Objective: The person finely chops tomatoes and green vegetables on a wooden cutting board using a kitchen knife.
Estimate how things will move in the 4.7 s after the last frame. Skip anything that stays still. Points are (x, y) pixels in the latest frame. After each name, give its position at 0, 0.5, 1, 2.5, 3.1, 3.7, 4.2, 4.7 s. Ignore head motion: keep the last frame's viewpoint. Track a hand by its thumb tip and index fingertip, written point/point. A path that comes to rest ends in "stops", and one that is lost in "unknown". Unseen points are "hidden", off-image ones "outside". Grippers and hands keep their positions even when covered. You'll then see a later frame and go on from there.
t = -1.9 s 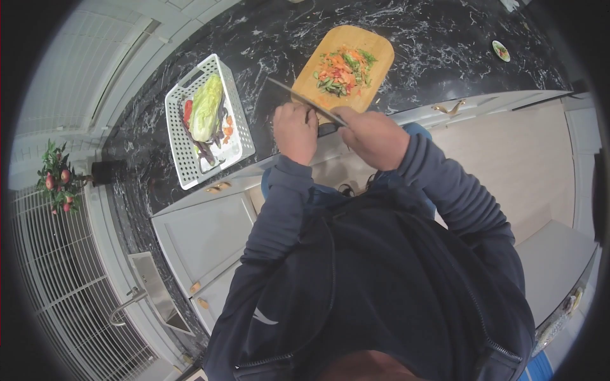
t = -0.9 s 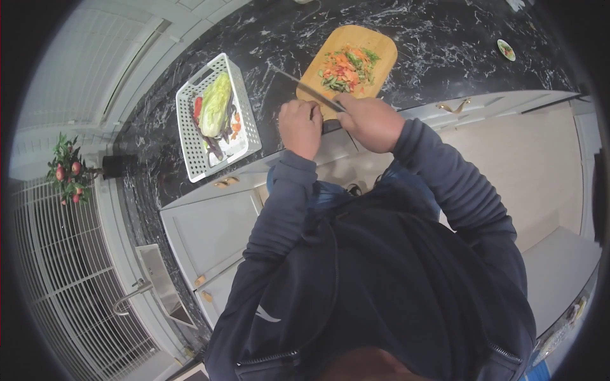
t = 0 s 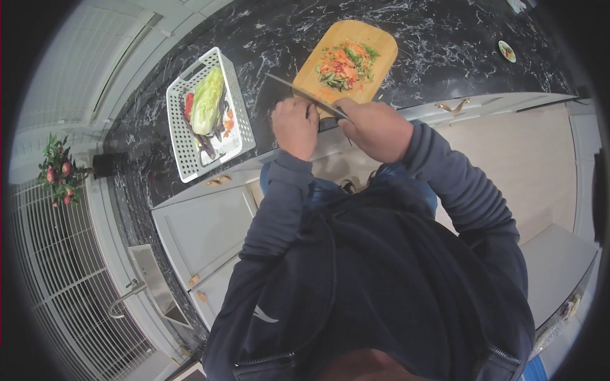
steel cleaver with black handle: (302, 93) (299, 98) (303, 87) (298, 91) (294, 84) (319, 90) (275, 98) (284, 88)
left hand: (308, 106)/(308, 108) (308, 108)/(305, 113) (308, 106)/(308, 106) (308, 105)/(308, 104) (302, 105)/(299, 106) (309, 120)/(303, 109) (306, 131)/(303, 127) (310, 135)/(305, 126)
right hand: (346, 128)/(344, 118) (345, 129)/(342, 117) (339, 114)/(338, 105) (339, 118)/(338, 110) (318, 120)/(326, 117) (351, 120)/(352, 117) (312, 115)/(318, 110) (319, 104)/(320, 95)

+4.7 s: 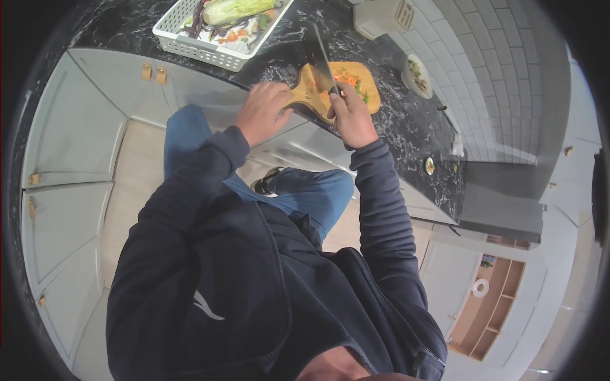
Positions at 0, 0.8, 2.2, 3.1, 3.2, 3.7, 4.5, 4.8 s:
steel cleaver with black handle: (321, 63) (322, 56) (330, 59) (324, 58) (320, 61) (334, 62) (333, 63) (341, 61)
left hand: (286, 107)/(289, 99) (292, 89)/(283, 94) (283, 77)/(284, 81) (284, 76)/(284, 82) (285, 75)/(284, 84) (280, 78)/(283, 82) (280, 77)/(281, 82) (282, 78)/(281, 86)
right hand: (334, 95)/(330, 90) (342, 91)/(332, 84) (347, 90)/(337, 83) (341, 92)/(331, 87) (338, 94)/(327, 86) (347, 96)/(339, 90) (348, 95)/(339, 94) (356, 94)/(345, 94)

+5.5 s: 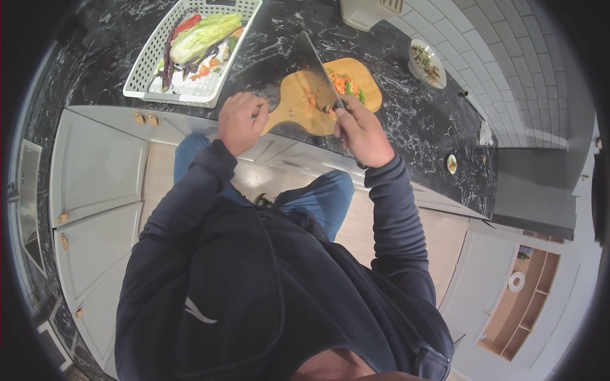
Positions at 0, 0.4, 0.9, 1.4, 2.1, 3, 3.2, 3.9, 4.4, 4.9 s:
steel cleaver with black handle: (315, 73) (315, 79) (314, 83) (312, 85) (340, 71) (347, 81) (357, 94) (372, 106) (329, 104) (327, 133)
left hand: (261, 106)/(262, 114) (261, 107)/(263, 114) (262, 108)/(263, 114) (261, 109)/(262, 115) (261, 108)/(263, 113) (256, 127)/(270, 109) (330, 153)/(335, 122) (322, 125)/(327, 118) (313, 62)/(321, 46) (341, 80)/(337, 64)
right hand: (341, 111)/(331, 106) (337, 114)/(328, 107) (332, 117)/(327, 120) (335, 120)/(326, 114) (360, 111)/(350, 107) (358, 120)/(346, 112) (353, 132)/(345, 134) (359, 147)/(352, 132) (360, 154)/(357, 133) (361, 179)/(356, 161)

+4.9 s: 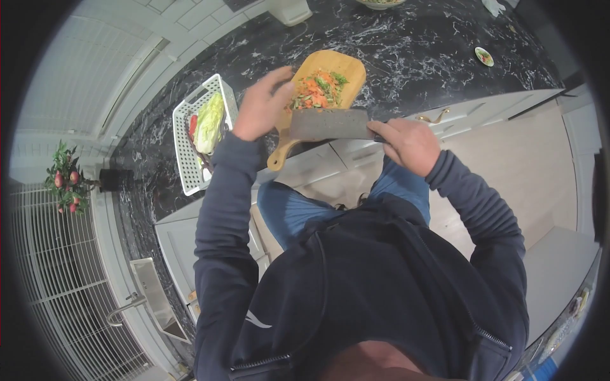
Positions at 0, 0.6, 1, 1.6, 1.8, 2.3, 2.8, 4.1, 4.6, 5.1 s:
steel cleaver with black handle: (331, 125) (301, 100) (302, 97) (299, 113) (299, 114) (303, 112) (300, 114) (294, 119) stops
pale green napa cabbage: (209, 123) (209, 123) (209, 123) (207, 118) (202, 119) (199, 126) (200, 133) (196, 163) stops
left hand: (293, 86)/(290, 73) (287, 155)/(281, 143) (213, 153)/(206, 145) (214, 137)/(203, 135) (205, 132)/(194, 128) (197, 130)/(188, 126) (211, 146)/(201, 141) (201, 132)/(201, 140) (205, 121)/(205, 127) (224, 122)/(222, 127)
right hand: (390, 139)/(372, 127) (329, 122)/(327, 110) (336, 126)/(327, 114) (335, 138)/(324, 127) (337, 139)/(328, 128) (340, 140)/(331, 127) (335, 144)/(327, 129) (332, 151)/(324, 136) stops

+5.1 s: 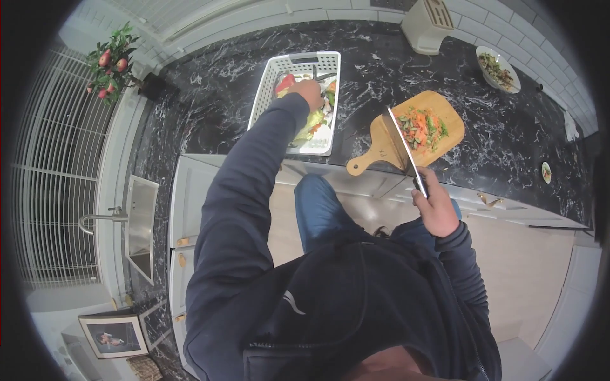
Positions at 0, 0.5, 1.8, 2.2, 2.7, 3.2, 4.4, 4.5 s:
steel cleaver with black handle: (399, 142) (392, 146) (394, 143) (400, 136) (395, 135) (391, 130) stops
long purple eggplant strip: hidden hidden (279, 69) (377, 138) (378, 150) (372, 173) stops
left hand: (318, 98)/(311, 102) (316, 96)/(312, 101) (260, 78)/(264, 82) (373, 149)/(373, 139) (382, 149)/(380, 147) (384, 147)/(385, 147) stops
right hand: (419, 190)/(415, 172) (410, 195)/(409, 176) (413, 188)/(410, 170) (416, 178)/(412, 163) (416, 172)/(411, 159) (412, 167)/(404, 153) (405, 169)/(402, 161) (405, 167)/(404, 161)

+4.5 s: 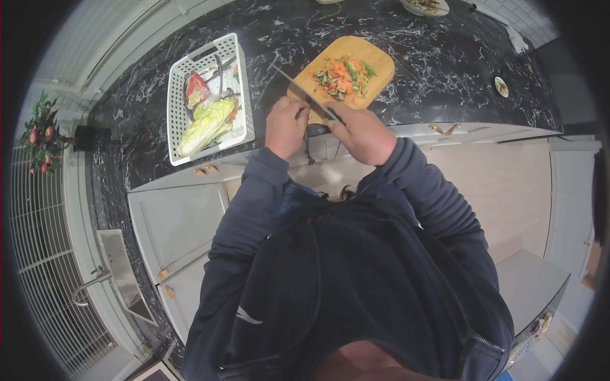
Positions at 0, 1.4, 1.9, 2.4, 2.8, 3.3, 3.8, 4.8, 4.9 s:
steel cleaver with black handle: (302, 91) (305, 90) (303, 92) (303, 102) (303, 92) (300, 94) (302, 95) (316, 91) (319, 87)
right hand: (332, 125)/(330, 118) (332, 122)/(331, 118) (334, 126)/(331, 120) (339, 133)/(331, 123) (334, 125)/(335, 124) (333, 128)/(329, 119) (335, 130)/(331, 122) (345, 130)/(336, 124) (346, 127)/(337, 117)

